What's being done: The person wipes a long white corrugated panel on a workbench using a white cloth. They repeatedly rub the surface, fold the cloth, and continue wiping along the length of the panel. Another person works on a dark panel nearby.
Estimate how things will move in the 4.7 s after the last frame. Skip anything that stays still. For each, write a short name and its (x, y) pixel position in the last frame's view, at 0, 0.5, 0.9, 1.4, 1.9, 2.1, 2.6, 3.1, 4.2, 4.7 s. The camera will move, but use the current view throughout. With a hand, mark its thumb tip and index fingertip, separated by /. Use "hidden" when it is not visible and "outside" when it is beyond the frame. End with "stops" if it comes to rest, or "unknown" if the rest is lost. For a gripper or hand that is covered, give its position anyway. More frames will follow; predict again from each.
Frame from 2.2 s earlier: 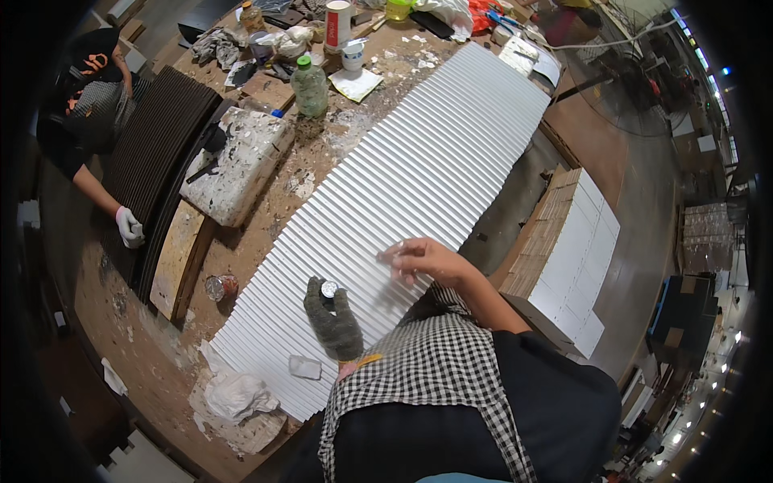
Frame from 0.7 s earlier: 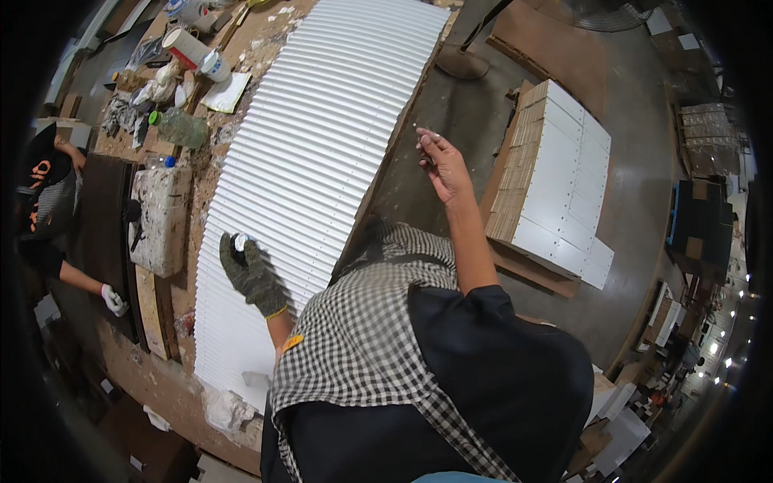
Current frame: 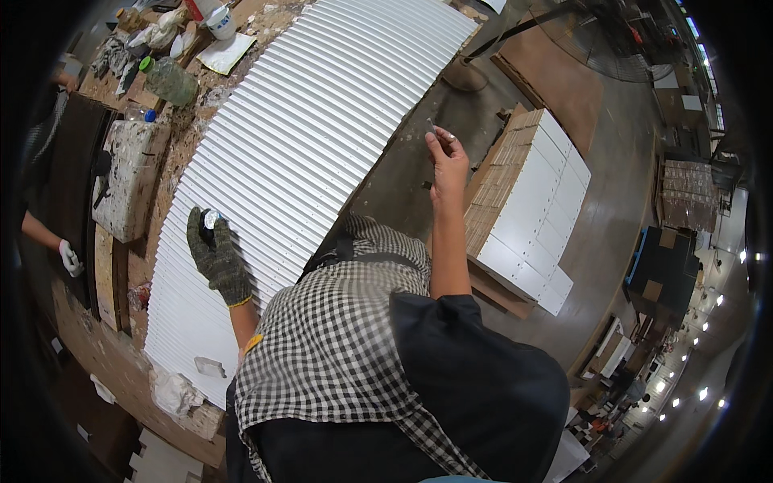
small metal scraper blade: (436, 132) (419, 130) (416, 127) (413, 126) (419, 124) (422, 126) (378, 193) (364, 202) (331, 255) (325, 253)
left hand: (219, 221)/(198, 210) (219, 221)/(198, 210) (220, 220)/(199, 210) (219, 220)/(200, 209) (220, 218)/(200, 209) (220, 217)/(200, 208) (223, 215)/(201, 205) (226, 211)/(202, 200) stops
right hand: (429, 134)/(432, 129) (421, 133)/(425, 129) (417, 131)/(421, 125) (414, 131)/(419, 124) (423, 131)/(425, 121) (422, 132)/(426, 124) (380, 197)/(378, 186) (374, 206)/(372, 196) (339, 255)/(334, 251) (330, 252)/(327, 250)

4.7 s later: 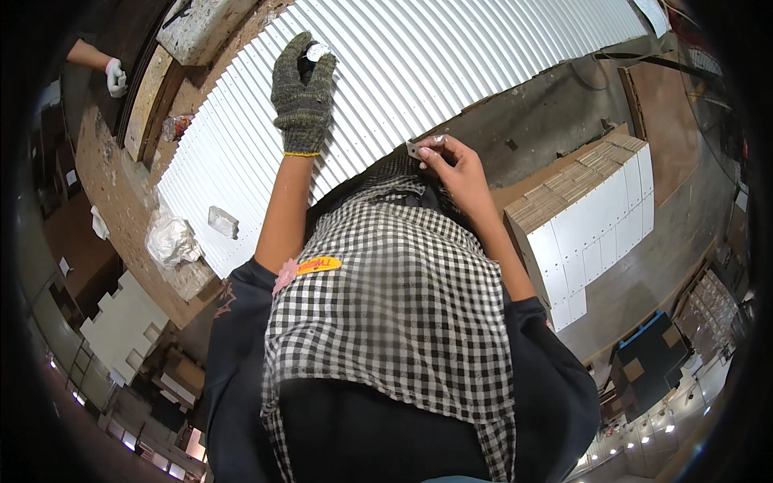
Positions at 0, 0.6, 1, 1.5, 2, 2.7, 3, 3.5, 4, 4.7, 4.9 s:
small blue cap of white putty: (318, 53) (318, 52) (319, 53) (319, 52) (323, 55) (336, 62) (337, 64) (339, 61) (329, 61) (336, 68) (340, 71)
small metal scraper blade: (415, 150) (419, 148) (417, 150) (417, 148) (414, 150) (374, 58) (366, 58) (368, 56) outside outside outside
left hand: (332, 59)/(309, 41) (332, 58)/(308, 40) (334, 59)/(311, 39) (328, 57)/(310, 39) (339, 60)/(317, 40) (346, 72)/(326, 44) (345, 75)/(328, 51) (343, 74)/(326, 47) (339, 72)/(322, 48) (350, 80)/(334, 58) (351, 85)/(335, 63)
right hand: (422, 151)/(418, 148) (424, 146)/(420, 148) (421, 146)/(418, 157) (421, 145)/(420, 158) (419, 147)/(415, 151) (385, 69)/(371, 49) (377, 70)/(368, 52) (380, 69)/(365, 47) outside outside outside

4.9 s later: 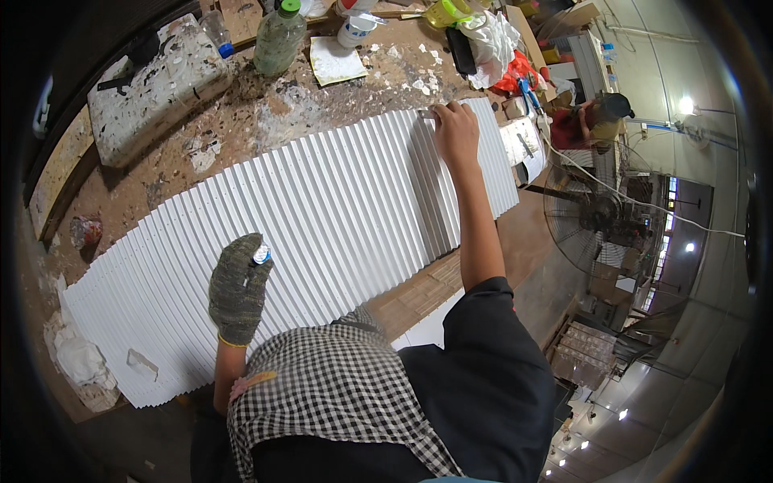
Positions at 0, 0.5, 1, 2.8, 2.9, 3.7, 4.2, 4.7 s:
small blue cap of white putty: (262, 254) (258, 249) (266, 315) (141, 104) (140, 101) (146, 98) hidden hidden
small metal scraper blade: (426, 114) (396, 137) (284, 282) hidden hidden (87, 222) (128, 92) (128, 83)
small clear cup with red label: (86, 232) (86, 232) (86, 232) (86, 232) (86, 232) (99, 228) (136, 104) (131, 97)
white cloth: (80, 356) (80, 356) (80, 356) (80, 356) (80, 356) (85, 337) (86, 338) (84, 323)
left hand: (267, 263)/(256, 240) (266, 257)/(253, 229) (275, 319)/(253, 293) (77, 339)/(58, 336) (77, 346)/(60, 345) (85, 341)/(71, 341) (84, 341)/(70, 341) (84, 334)/(70, 336)
right hand: (437, 115)/(434, 111) (411, 145)/(402, 135) (295, 283)/(286, 276) (141, 109)/(141, 93) (143, 113)/(143, 95) (98, 232)/(103, 209) (120, 105)/(146, 67) (117, 120)/(146, 43)

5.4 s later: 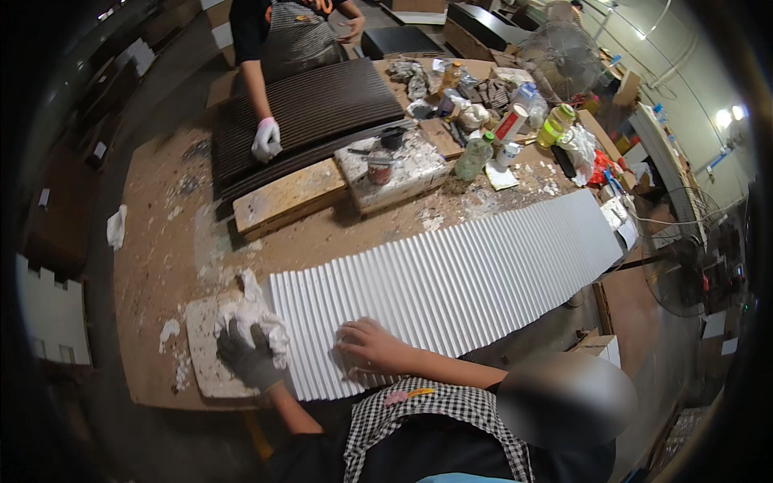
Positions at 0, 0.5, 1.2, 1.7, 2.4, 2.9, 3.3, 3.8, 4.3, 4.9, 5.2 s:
white cloth: (254, 321) (260, 327) (251, 441) (398, 341) (462, 427) (409, 353) (357, 242) (315, 331) (378, 306) (379, 300) (346, 344)
small gray-white sanding block: (353, 346) (353, 345) (486, 327) (513, 387) (508, 426) (486, 434) (475, 406) (469, 322) stops
left hand: (251, 327)/(230, 321) (248, 325)/(233, 321) (221, 360)/(212, 349) (344, 300)/(337, 271) (433, 424)/(453, 421) (416, 344)/(436, 331) (365, 207)/(360, 200) (313, 321)/(315, 297) (381, 245)/(381, 228) (363, 275)/(374, 257) (308, 337)/(303, 320)
right hand: (353, 366)/(335, 340) (351, 364)/(338, 342) (502, 336)/(480, 310) (519, 397)/(510, 376) (505, 444)/(515, 419) (485, 448)/(492, 429) (476, 419)/(485, 394) (403, 329)/(420, 300) (423, 263)/(429, 254) (387, 267)/(398, 252) (362, 323)/(362, 306)

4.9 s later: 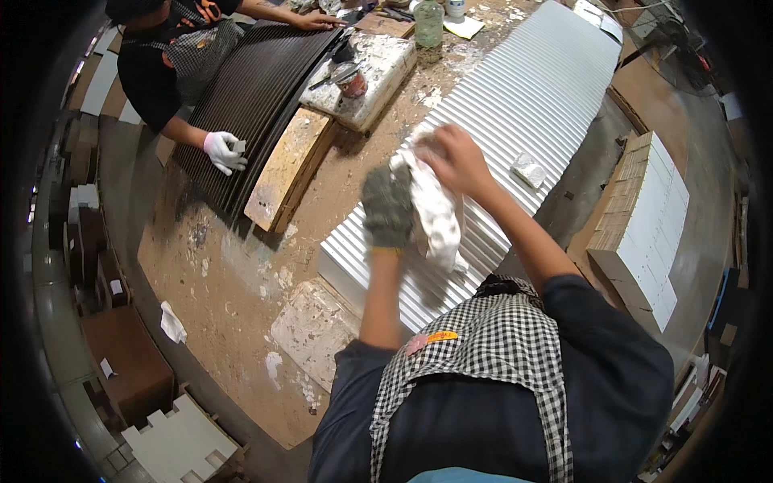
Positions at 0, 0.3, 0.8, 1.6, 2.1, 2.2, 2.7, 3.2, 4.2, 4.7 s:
white cloth: (432, 199) (429, 258) (449, 235) (384, 185) (448, 276) (465, 304) (433, 294) (391, 263) (464, 243) (464, 245)
left hand: (401, 187)/(400, 164) (391, 279)/(376, 266) (349, 330)/(333, 328) (356, 323)/(337, 323) (355, 324)/(342, 324) (355, 325)/(341, 324) (351, 323)/(336, 322) (349, 323)/(335, 321) (340, 202)/(345, 205) (372, 178)/(369, 182)
right hand: (419, 164)/(419, 144) (431, 232)/(420, 215) (443, 245)/(426, 227) (355, 157)/(365, 152) (462, 295)/(444, 277) (464, 303)/(447, 280) (435, 316)/(414, 298) (395, 296)/(375, 276) (463, 243)/(476, 233) (460, 245)/(470, 233)

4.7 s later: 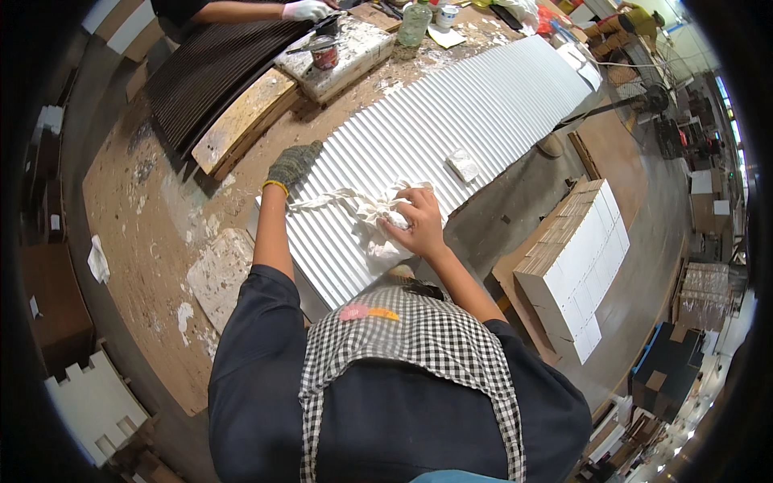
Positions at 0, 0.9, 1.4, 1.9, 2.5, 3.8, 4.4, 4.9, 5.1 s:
white cloth: (386, 221) (387, 217) (383, 218) (404, 245) (508, 165) (490, 150) (500, 152) (439, 95) (432, 88)
left hand: (316, 147)/(312, 153) (310, 145)/(304, 145) (305, 144)/(303, 133) (379, 237)/(389, 211) (414, 98)/(408, 81) (400, 78)/(401, 84) (409, 78)/(402, 89) (413, 114)/(405, 85) (408, 110)/(402, 83)
right hand: (383, 221)/(394, 211) (376, 220)/(389, 208) (365, 235)/(369, 212) (407, 245)/(423, 216) (503, 152)/(510, 140) (469, 133)/(476, 124) (499, 132)/(508, 125) (429, 73)/(429, 71) (416, 68)/(416, 67)

